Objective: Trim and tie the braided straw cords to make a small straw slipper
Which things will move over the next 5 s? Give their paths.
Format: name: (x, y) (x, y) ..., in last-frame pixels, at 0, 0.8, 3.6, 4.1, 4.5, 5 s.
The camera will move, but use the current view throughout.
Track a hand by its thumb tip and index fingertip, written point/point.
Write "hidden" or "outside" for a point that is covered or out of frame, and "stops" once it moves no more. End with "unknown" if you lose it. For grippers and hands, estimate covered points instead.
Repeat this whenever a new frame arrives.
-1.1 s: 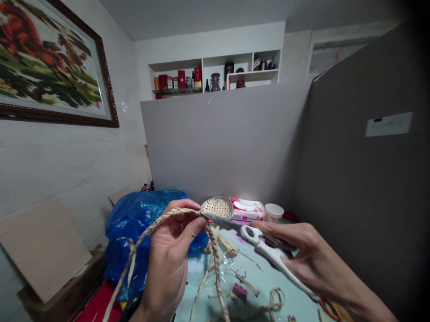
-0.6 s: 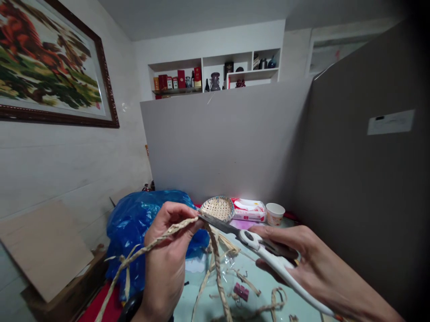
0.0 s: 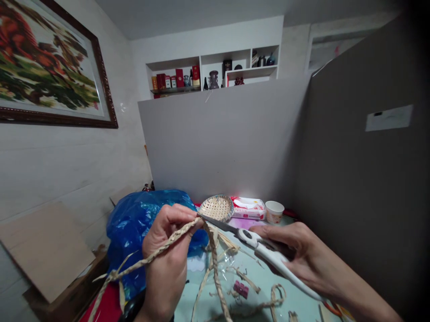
white-handled scissors: (254, 232) (251, 219) hidden hidden hidden (253, 212)
long braided straw cord: (200, 221) (216, 226) (202, 228) (197, 238) (203, 228) (205, 222)
left hand: (199, 219)/(193, 224) (219, 222)/(214, 220) (200, 221)/(197, 226) (209, 231)/(196, 229) (208, 223)/(196, 226) (202, 215)/(204, 215)

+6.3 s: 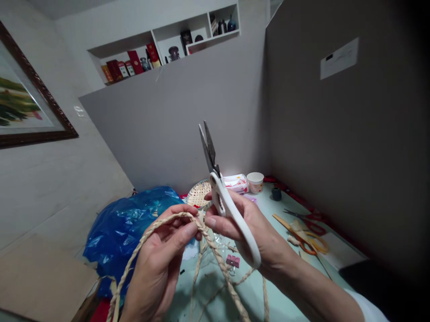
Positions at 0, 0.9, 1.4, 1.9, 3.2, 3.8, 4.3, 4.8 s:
white-handled scissors: (219, 186) (214, 208) (208, 232) (209, 234) (226, 189) (215, 191) (218, 198) (212, 238)
long braided straw cord: (198, 222) (152, 217) (137, 218) (135, 219) (177, 220) (199, 229) (181, 242) (134, 246)
left hand: (197, 220)/(193, 209) (146, 211)/(143, 205) (130, 215)/(128, 209) (147, 220)/(139, 214) (181, 218)/(176, 216) (205, 226)/(199, 226) (183, 234)/(171, 241) (130, 236)/(114, 237)
right hand: (201, 226)/(207, 201) (207, 236)/(206, 219) (205, 250)/(197, 220) (207, 248)/(196, 222) (202, 227)/(207, 200) (198, 232)/(210, 215) (199, 241)/(207, 210) (214, 253)/(199, 231)

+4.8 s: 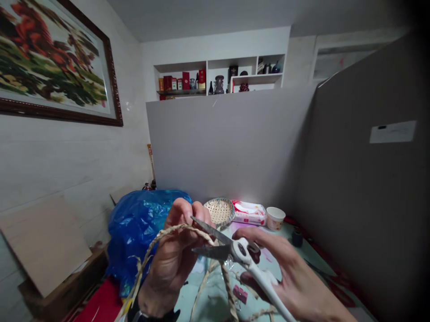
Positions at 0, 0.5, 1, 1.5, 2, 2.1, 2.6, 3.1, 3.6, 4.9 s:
white-handled scissors: (245, 256) (245, 261) (243, 255) (261, 221) (254, 225) (253, 225) (247, 227) (234, 236) (237, 224) outside
long braided straw cord: (205, 235) (200, 244) (202, 239) (218, 236) (227, 232) (225, 233) (217, 239) (220, 259) (228, 272) outside
left hand: (204, 227)/(188, 223) (195, 233)/(190, 231) (200, 231)/(192, 231) (215, 229)/(205, 225) (224, 222)/(223, 220) (217, 217)/(221, 219) (192, 199)/(195, 207) (215, 207)/(213, 221) (229, 218)/(229, 235) outside/(238, 315)
right hand: (245, 270)/(233, 245) (245, 272)/(234, 242) (239, 264)/(234, 258) (244, 248)/(241, 234) (234, 264)/(235, 239) (234, 270)/(235, 241) (230, 270)/(230, 243) (221, 280)/(224, 251) (225, 252)/(230, 233) outside/(271, 311)

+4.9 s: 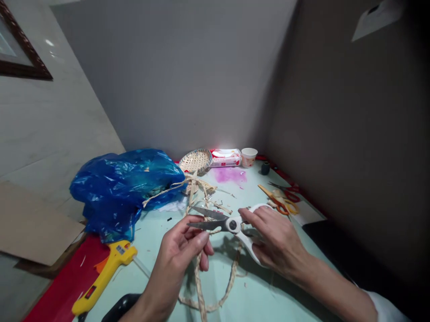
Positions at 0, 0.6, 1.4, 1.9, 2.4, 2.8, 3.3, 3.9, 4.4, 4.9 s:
white-handled scissors: (236, 226) (239, 229) (243, 232) (242, 232) (252, 209) (246, 211) (242, 222) (247, 215) (251, 215) (248, 221)
long braided straw cord: (199, 261) (202, 259) (203, 261) (202, 263) (209, 251) (239, 252) (238, 251) (241, 243) (232, 239) (224, 237)
left hand: (209, 230)/(209, 224) (212, 236)/(211, 235) (212, 236)/(215, 234) (213, 239)/(216, 249) (216, 242)/(220, 237) (244, 268)/(244, 275) (236, 234)/(237, 233) (229, 218)/(231, 219) (220, 210)/(221, 209) (209, 202)/(211, 206)
right hand: (256, 234)/(237, 216) (257, 231)/(239, 218) (261, 240)/(237, 218) (262, 236)/(238, 219) (241, 224)/(242, 215) (237, 239)/(237, 222) (236, 268)/(233, 221) (241, 250)/(236, 216) (247, 237)/(244, 214) (269, 233)/(247, 207)

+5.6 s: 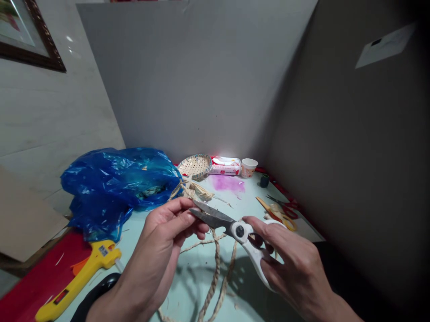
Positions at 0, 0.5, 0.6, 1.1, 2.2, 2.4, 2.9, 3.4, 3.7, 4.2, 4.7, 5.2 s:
white-handled scissors: (244, 233) (257, 214) (255, 217) (250, 220) (258, 211) (258, 212) (262, 210) (255, 211) (258, 217) (271, 214) (251, 228) (250, 228)
long braided straw cord: (217, 249) (213, 241) (212, 241) (217, 239) (251, 261) (252, 261) (245, 247) (239, 236) (202, 221) (193, 207) (199, 207) (212, 214)
left hand: (202, 211)/(202, 210) (207, 203)/(210, 208) (208, 204)/(211, 210) (223, 213)/(225, 216) (258, 304)/(248, 303) (261, 290)/(258, 293) (253, 257)/(248, 264) (236, 240)/(236, 253) (208, 209)/(204, 219) (200, 201)/(194, 210) (205, 208)/(200, 213) (212, 226)/(210, 213)
right hand: (271, 249)/(246, 223) (239, 233)/(242, 219) (236, 236)/(240, 222) (233, 244)/(235, 227) (241, 235)/(248, 219) (244, 237)/(247, 217) (247, 234)/(247, 222) (242, 236)/(244, 227) (243, 233)/(246, 218) (270, 228)/(269, 205) (272, 245)/(255, 215) (263, 244)/(250, 214)

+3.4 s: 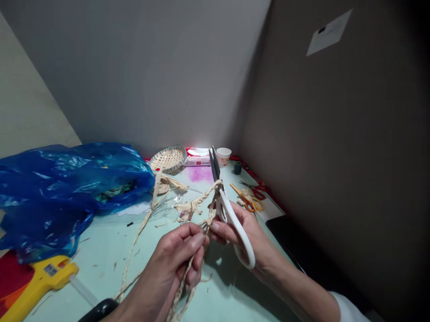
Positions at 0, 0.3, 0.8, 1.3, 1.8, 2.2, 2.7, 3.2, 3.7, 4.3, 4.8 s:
white-handled scissors: (222, 199) (227, 203) (238, 199) (219, 215) (218, 215) (216, 215) (215, 217) (214, 214) (219, 207) (216, 208) (212, 219)
long braided straw cord: (206, 225) (165, 217) (153, 203) (160, 202) (177, 207) (179, 207) (179, 203) (176, 207) (173, 211) (170, 215) (168, 218)
left hand: (203, 230)/(204, 242) (172, 204)/(168, 215) (160, 196)/(154, 206) (167, 203)/(162, 209) (175, 220)/(175, 207) (175, 218)/(174, 212) (181, 214)/(171, 221) (177, 210)/(174, 213) (172, 204)/(172, 217) (177, 204)/(176, 208) (174, 212)/(171, 203)
right hand: (208, 225)/(213, 215) (213, 221)/(217, 206) (237, 211)/(235, 191) (238, 227)/(220, 202) (231, 227)/(217, 202) (227, 224)/(216, 198) (232, 229)/(215, 205) (225, 224)/(217, 216) (217, 222)/(217, 216) (218, 221)/(215, 219) (229, 233)/(211, 210)

